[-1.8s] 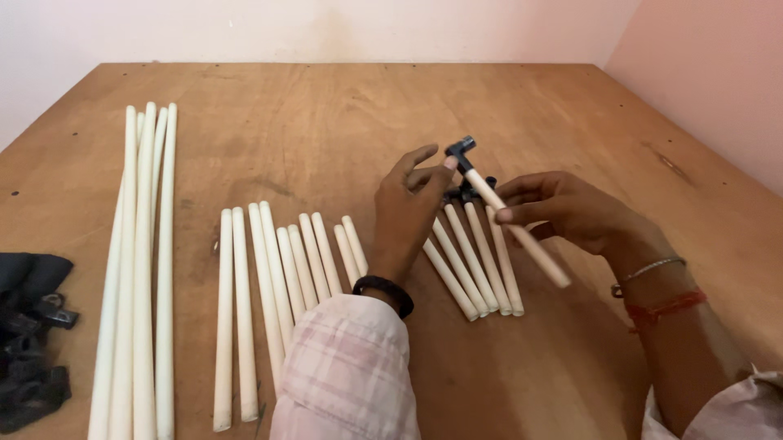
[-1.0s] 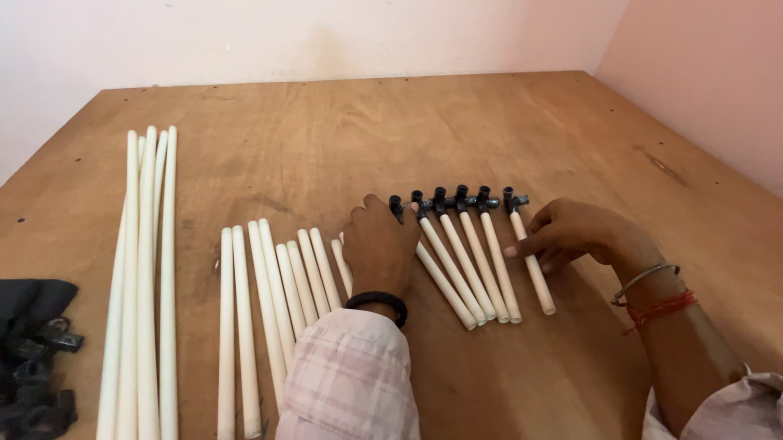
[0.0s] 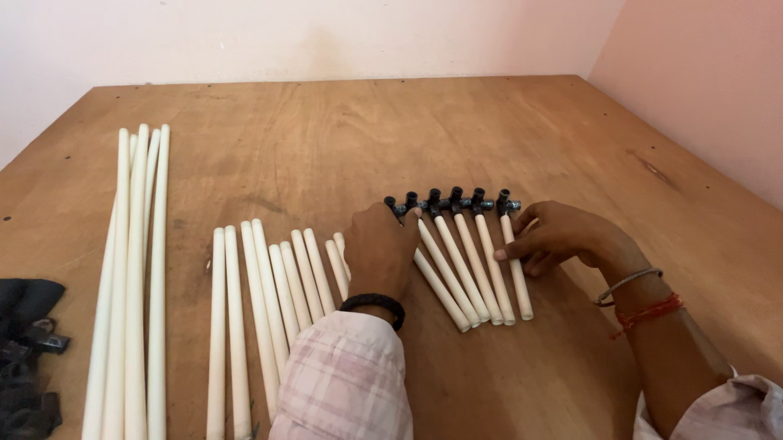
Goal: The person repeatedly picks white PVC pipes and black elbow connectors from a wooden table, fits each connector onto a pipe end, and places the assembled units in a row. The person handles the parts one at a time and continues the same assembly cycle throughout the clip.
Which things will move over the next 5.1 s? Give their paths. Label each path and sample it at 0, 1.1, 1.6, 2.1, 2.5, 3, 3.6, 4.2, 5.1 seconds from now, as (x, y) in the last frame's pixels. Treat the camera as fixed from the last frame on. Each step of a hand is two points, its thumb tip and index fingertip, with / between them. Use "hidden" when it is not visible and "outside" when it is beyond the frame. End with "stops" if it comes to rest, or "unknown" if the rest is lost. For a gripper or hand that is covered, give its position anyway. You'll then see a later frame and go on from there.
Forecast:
white pipe with black connector attached: (514, 259) (515, 258) (514, 258) (514, 260) (511, 259) (511, 257) (506, 256) (502, 245) (498, 248)
left hand: (418, 210)/(393, 223) (417, 210)/(393, 224) (417, 210)/(395, 223) (418, 212)/(393, 226) (413, 218)/(394, 222) (415, 226)/(404, 235) (418, 226)/(400, 230) (412, 232)/(393, 232) (399, 205)/(372, 234)
right hand: (496, 252)/(517, 236) (500, 253)/(517, 239) (496, 252)/(518, 239) (496, 252)/(519, 239) (499, 243)/(516, 237) (501, 241)/(511, 235) (502, 242)/(508, 239) (494, 232)/(495, 227) (487, 202)/(502, 212)

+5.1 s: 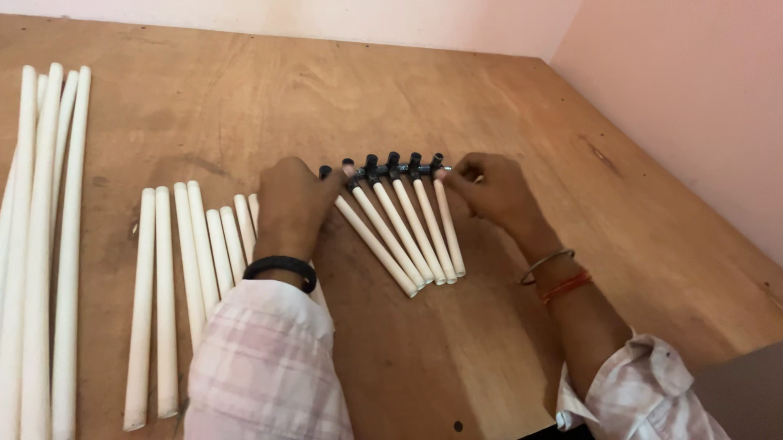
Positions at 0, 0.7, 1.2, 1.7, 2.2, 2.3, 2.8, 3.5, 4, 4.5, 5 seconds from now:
white pipe with black connector attached: (447, 220) (428, 227) stops
short white PVC pipe: (297, 267) (297, 267) (297, 267) (297, 267) (297, 267) (297, 267) (297, 267) (297, 267) (297, 267) (303, 272) (320, 245)
black elbow connector: hidden hidden hidden hidden hidden hidden hidden hidden (391, 204) (391, 190) (412, 157)
left hand: (349, 171)/(320, 200) (65, 209)/(7, 212) outside outside outside outside outside (110, 246)/(62, 210) (388, 183)/(366, 172) (304, 221)/(293, 219) (337, 194)/(317, 200)
right hand: (441, 173)/(455, 186) (383, 226)/(397, 224) (380, 231)/(393, 228) (375, 234)/(390, 235) (373, 239)/(390, 236) (374, 238)/(389, 235) (375, 237)/(391, 235) (370, 236)/(378, 232) (387, 221)/(378, 188) (395, 211)/(393, 182) (421, 165)/(411, 144)

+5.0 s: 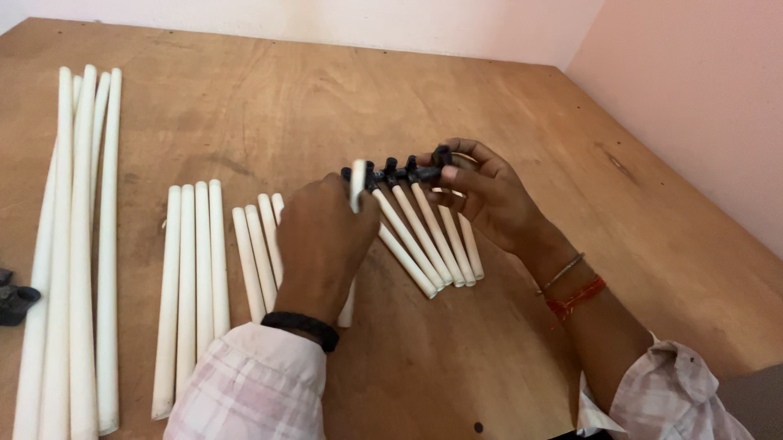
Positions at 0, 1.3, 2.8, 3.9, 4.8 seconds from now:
short white PVC pipe: (354, 242) (418, 229) (425, 243) (419, 245) (415, 246)
black elbow connector: (440, 160) (459, 150) (448, 149) (442, 152) (438, 153)
left hand: (366, 195)/(346, 200) (430, 183)/(442, 175) (439, 194)/(438, 188) (435, 194)/(433, 183) (431, 196)/(430, 184)
right hand: (450, 168)/(440, 147) (463, 155)/(453, 134) (450, 156)/(444, 146) stops

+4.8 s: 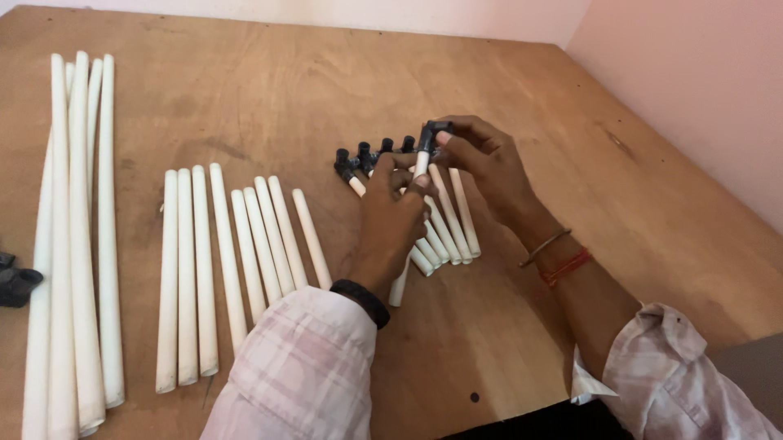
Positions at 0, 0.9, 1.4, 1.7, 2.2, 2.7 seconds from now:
short white PVC pipe: (410, 227) (476, 210) (497, 221) (494, 216) (484, 215) (480, 213)
black elbow connector: (432, 133) (480, 122) (485, 154) (479, 154) stops
left hand: (425, 177)/(424, 165) (405, 145)/(379, 150) (385, 154)/(353, 155) (382, 166)/(348, 163) (384, 168)/(347, 161) (393, 171)/(349, 162)
right hand: (446, 136)/(436, 123) (481, 149)/(471, 148) (486, 174)/(491, 175) (479, 175)/(485, 172) stops

